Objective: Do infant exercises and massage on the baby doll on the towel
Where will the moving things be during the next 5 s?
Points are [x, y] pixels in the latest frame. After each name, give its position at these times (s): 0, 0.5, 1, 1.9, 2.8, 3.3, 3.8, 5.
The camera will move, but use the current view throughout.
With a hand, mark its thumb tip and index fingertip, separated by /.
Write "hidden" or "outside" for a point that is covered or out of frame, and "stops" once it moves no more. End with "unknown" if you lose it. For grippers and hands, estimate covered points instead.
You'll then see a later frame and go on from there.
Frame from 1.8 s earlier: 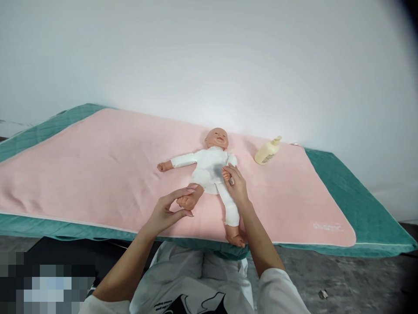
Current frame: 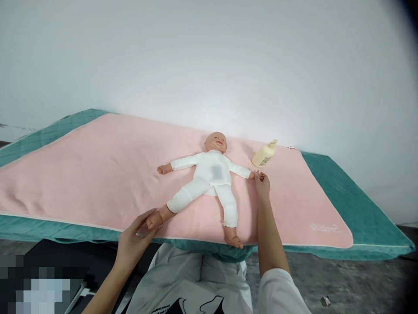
left hand: [159, 224]/[154, 211] [166, 237]/[161, 229] [166, 226]/[158, 213] [201, 193]/[198, 178] [185, 222]/[182, 207] [177, 243]/[179, 233] [174, 244]/[180, 237] [190, 216]/[187, 203]
right hand: [256, 173]/[259, 172] [258, 173]/[261, 172] [254, 168]/[261, 162] [223, 181]/[219, 174] [253, 168]/[257, 163] [258, 171]/[263, 171] [258, 171]/[261, 171] [225, 181]/[222, 174]

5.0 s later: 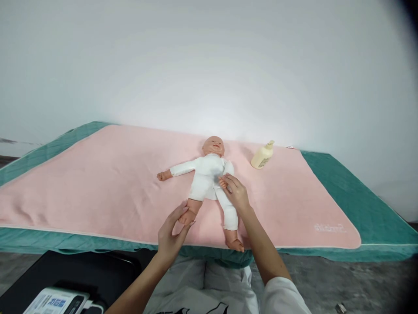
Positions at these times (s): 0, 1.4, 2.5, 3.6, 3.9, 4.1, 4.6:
left hand: [189, 221]/[186, 208] [182, 253]/[186, 238] [174, 247]/[169, 233] [186, 211]/[186, 199] [186, 214]/[186, 203] [183, 219]/[183, 207] [179, 235]/[179, 218]
right hand: [224, 184]/[221, 178] [254, 172]/[256, 171] [255, 174]/[260, 169] [224, 189]/[218, 182] [227, 188]/[223, 180] [240, 180]/[242, 173] [259, 169]/[260, 171]

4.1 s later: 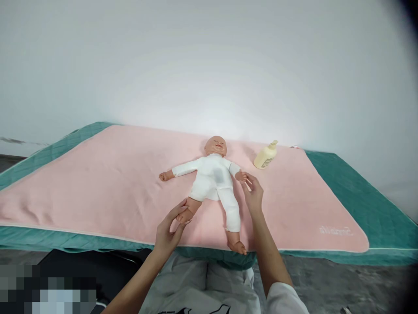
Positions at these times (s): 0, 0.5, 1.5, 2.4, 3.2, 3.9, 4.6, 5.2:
left hand: [185, 220]/[184, 208] [181, 236]/[181, 219] [179, 252]/[180, 238] [188, 235]/[186, 218] [199, 203]/[200, 186] [187, 222]/[188, 202] [180, 249]/[180, 231] [180, 246]/[178, 229]
right hand: [243, 181]/[244, 174] [262, 169]/[263, 171] [260, 173]/[263, 173] [229, 185]/[228, 182] [224, 190]/[218, 189] [256, 175]/[262, 170] [260, 176]/[263, 175] [260, 175]/[265, 172]

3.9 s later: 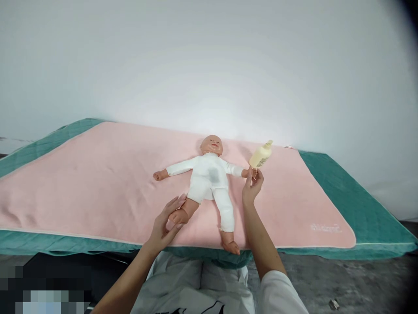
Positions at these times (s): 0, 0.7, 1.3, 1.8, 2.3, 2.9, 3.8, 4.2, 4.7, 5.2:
left hand: [181, 222]/[182, 202] [174, 250]/[174, 232] [174, 247]/[172, 230] [174, 233]/[168, 216] [185, 216]/[187, 200] [192, 205]/[195, 191] [173, 239]/[179, 225] [171, 248]/[171, 232] [170, 254]/[172, 239] [166, 268]/[168, 243]
right hand: [251, 175]/[257, 169] [255, 175]/[257, 175] [255, 174]/[260, 171] [241, 180]/[247, 173] [223, 187]/[219, 180] [220, 188]/[215, 183] [256, 171]/[260, 167] [255, 173]/[261, 172] [253, 174]/[259, 172] unknown

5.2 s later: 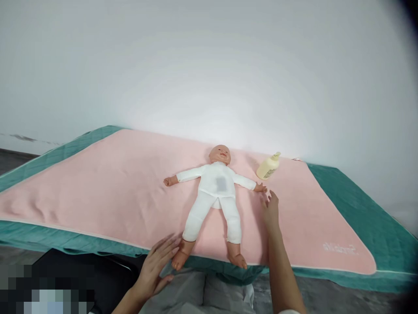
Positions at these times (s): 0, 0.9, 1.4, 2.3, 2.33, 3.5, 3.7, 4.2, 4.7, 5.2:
left hand: [172, 274]/[176, 248] [168, 174]/[172, 175] [170, 169]/[171, 171] [214, 172]/[211, 166] [215, 174]/[213, 168] [210, 180]/[213, 174] [200, 172]/[198, 163] [174, 163]/[174, 164] [172, 166]/[172, 165] [194, 169]/[188, 164]

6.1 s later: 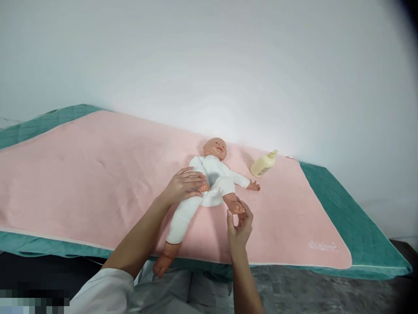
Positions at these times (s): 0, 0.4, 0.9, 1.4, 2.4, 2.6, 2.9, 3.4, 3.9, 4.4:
left hand: [204, 195]/[207, 184] [199, 184]/[197, 175] [167, 156]/[166, 153] [156, 160]/[151, 159] [180, 164]/[174, 156] [194, 176]/[192, 168] [201, 185]/[205, 184] [201, 184]/[204, 183] [194, 176]/[193, 169] [160, 161]/[159, 160]
right hand: [230, 213]/[240, 202] [232, 219]/[243, 209] [230, 247]/[238, 233] [226, 258]/[233, 244] [234, 236]/[251, 224] [233, 224]/[250, 211] [228, 212]/[243, 198] [226, 215]/[240, 203] [232, 244]/[244, 230] [227, 257]/[233, 247]

